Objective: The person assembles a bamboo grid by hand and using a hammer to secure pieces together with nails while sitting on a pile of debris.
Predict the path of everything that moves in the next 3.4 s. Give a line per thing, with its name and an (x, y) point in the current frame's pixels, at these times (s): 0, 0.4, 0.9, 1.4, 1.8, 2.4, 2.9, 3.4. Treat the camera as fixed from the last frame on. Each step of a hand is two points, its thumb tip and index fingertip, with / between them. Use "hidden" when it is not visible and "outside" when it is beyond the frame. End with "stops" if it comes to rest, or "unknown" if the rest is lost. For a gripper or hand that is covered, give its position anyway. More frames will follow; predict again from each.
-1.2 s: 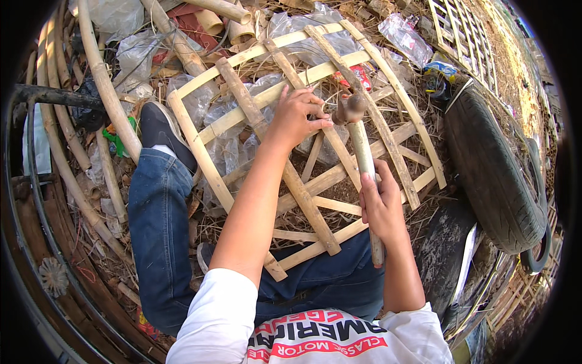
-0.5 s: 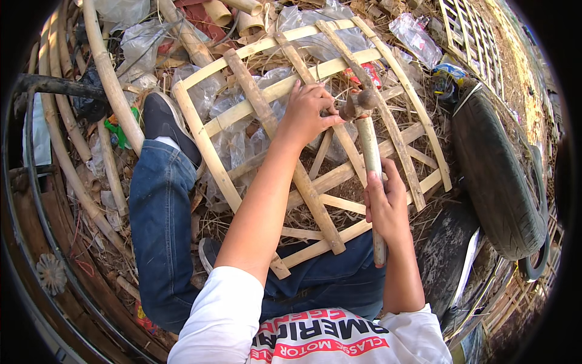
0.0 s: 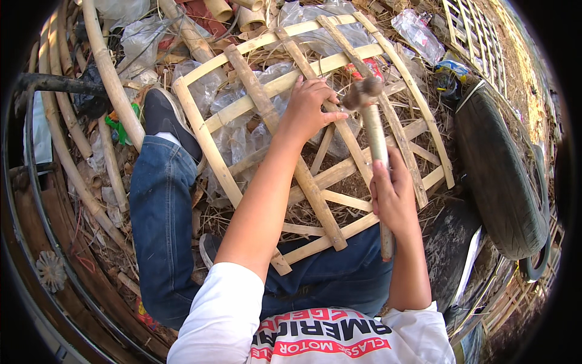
right hand: (375, 160)/(374, 153) (377, 159)/(375, 149) (377, 162)/(373, 151) (381, 158)/(376, 152) (387, 162)/(381, 151) (374, 164)/(370, 160) (381, 162)/(374, 155) (374, 158)/(369, 154)

